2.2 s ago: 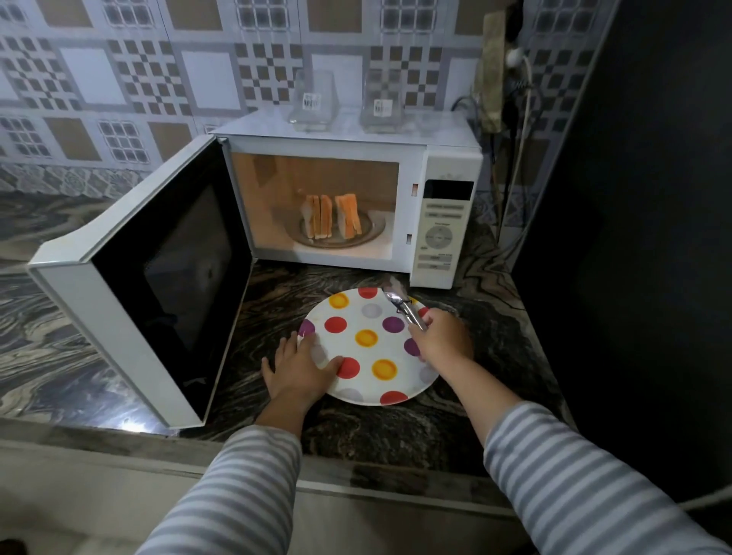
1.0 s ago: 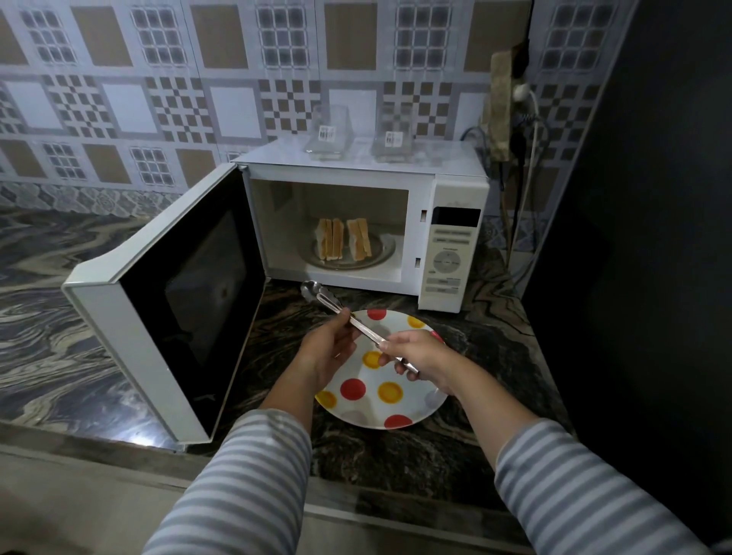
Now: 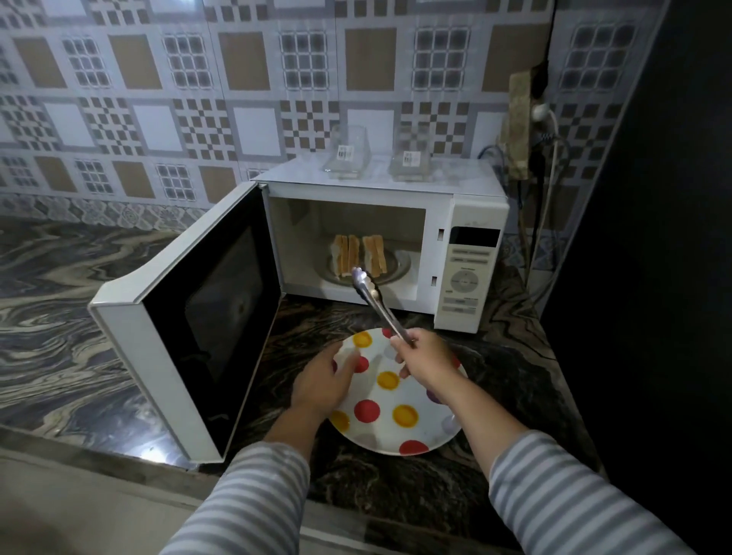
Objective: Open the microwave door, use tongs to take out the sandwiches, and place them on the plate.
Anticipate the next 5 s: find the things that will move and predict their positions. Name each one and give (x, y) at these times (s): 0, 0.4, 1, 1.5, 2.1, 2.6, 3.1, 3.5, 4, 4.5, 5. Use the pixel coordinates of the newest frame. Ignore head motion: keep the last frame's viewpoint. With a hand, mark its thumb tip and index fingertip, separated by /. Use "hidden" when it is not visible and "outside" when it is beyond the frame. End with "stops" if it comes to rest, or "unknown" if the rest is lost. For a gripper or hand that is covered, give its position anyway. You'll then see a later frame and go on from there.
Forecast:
metal tongs: (383, 310) (386, 282) (375, 267) (388, 269) (436, 366) (447, 404) (446, 369) (370, 299) (335, 267) (339, 266) (358, 282)
triangle sandwich: (374, 255) (374, 255) (370, 254) (382, 250) (414, 330) (422, 362) (424, 371) stops
left hand: (361, 346)/(354, 346) (340, 382)/(319, 356) (337, 386)/(318, 352) (339, 390)/(321, 355) (348, 396)/(319, 359) (345, 394)/(317, 359) (346, 390)/(317, 358) (329, 394)/(305, 360) (330, 390)/(306, 354) (330, 390)/(307, 352) (332, 393)/(310, 358)
right hand: (393, 335)/(391, 343) (387, 294)/(402, 307) (385, 282)/(391, 287) (390, 281)/(399, 295) (442, 387)/(444, 401) (453, 424)/(463, 423) (447, 393)/(463, 395) (370, 310)/(389, 323) (335, 268)/(349, 281) (340, 272)/(354, 277) (364, 290)/(372, 311)

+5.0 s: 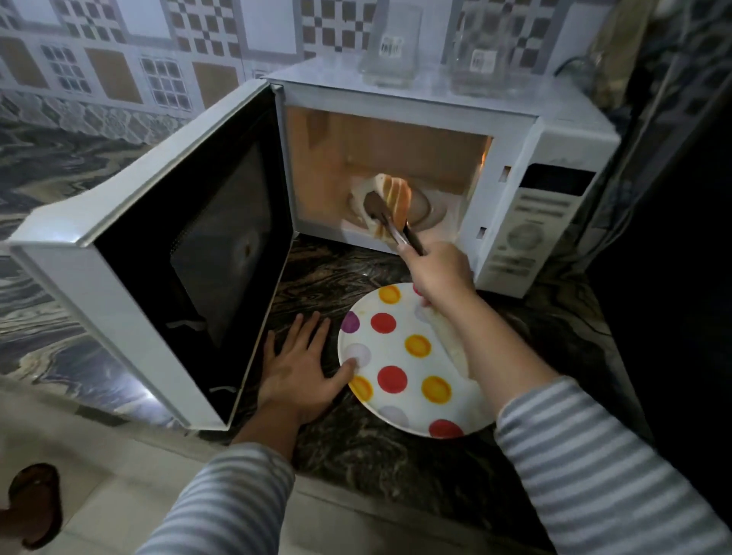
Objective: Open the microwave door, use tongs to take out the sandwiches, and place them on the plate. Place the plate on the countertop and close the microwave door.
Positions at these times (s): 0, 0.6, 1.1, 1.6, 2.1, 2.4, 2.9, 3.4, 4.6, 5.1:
metal tongs: (395, 227) (427, 365) (459, 361) (454, 297) (441, 262) (430, 275) (393, 331) (383, 350) (117, 286) (117, 286)
polka-dot plate: (419, 359) (419, 359) (419, 359) (419, 359) (419, 359) (419, 359) (419, 359) (419, 359) (415, 382) outside
triangle sandwich: (390, 204) (434, 358) (473, 413) stops
left hand: (354, 358)/(327, 312) (352, 360)/(325, 315) (354, 358)/(324, 313) (437, 340)/(429, 261) (442, 300)/(428, 272) (432, 317)/(423, 264) (356, 345)/(320, 306) (372, 375)/(334, 330) (356, 396)/(334, 352) outside
right hand: (401, 237)/(408, 264) (451, 408)/(466, 391) (484, 418)/(499, 410) (508, 342)/(513, 338) (511, 313)/(509, 242) (504, 297)/(504, 290) (446, 389)/(454, 384) (405, 405)/(433, 410) (487, 372)/(487, 332) outside/(389, 509)

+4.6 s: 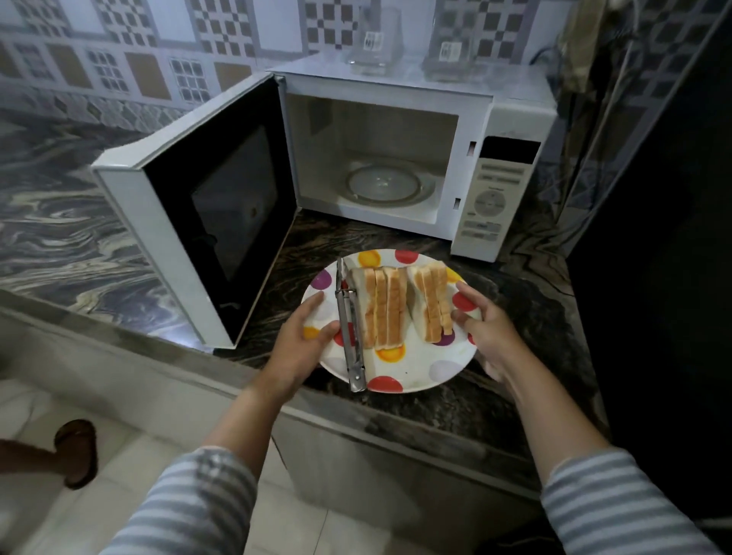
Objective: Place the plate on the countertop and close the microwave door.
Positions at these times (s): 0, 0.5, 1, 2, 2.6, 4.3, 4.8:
polka-dot plate: (390, 320) (256, 468) outside (115, 251) (186, 230) (138, 238) (138, 238)
microwave door: (223, 206) (223, 206) (223, 206) (223, 206) (223, 206) (247, 192) (324, 174)
left hand: (338, 323)/(323, 292) (163, 494)/(147, 433) outside (52, 247)/(50, 219) (142, 221)/(153, 204) (225, 111)/(262, 95) (340, 131)/(348, 97)
right hand: (451, 313)/(454, 282) (343, 446)/(352, 390) outside/(99, 515) (169, 246)/(187, 221) (209, 231)/(233, 216) (218, 142)/(254, 102) (387, 120)/(414, 105)

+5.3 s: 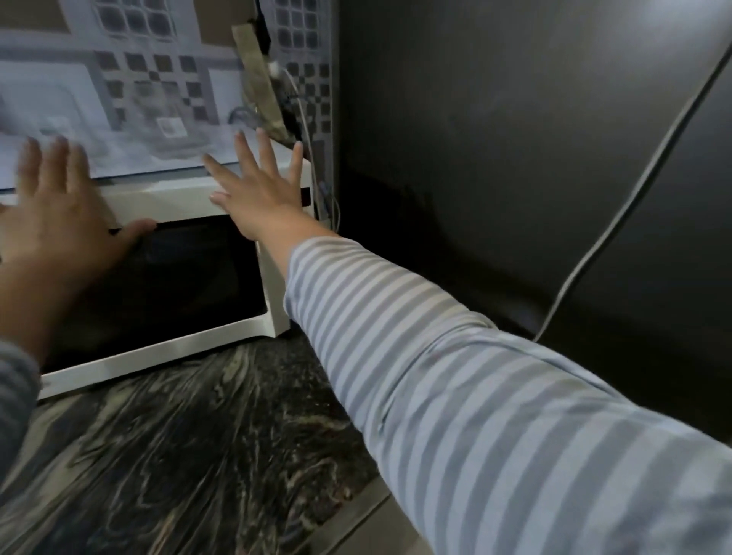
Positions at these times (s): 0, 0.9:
microwave door: (137, 280) (104, 277)
left hand: (161, 216)/(83, 131) (163, 212)/(101, 140)
right hand: (217, 192)/(209, 155) (240, 207)/(215, 154)

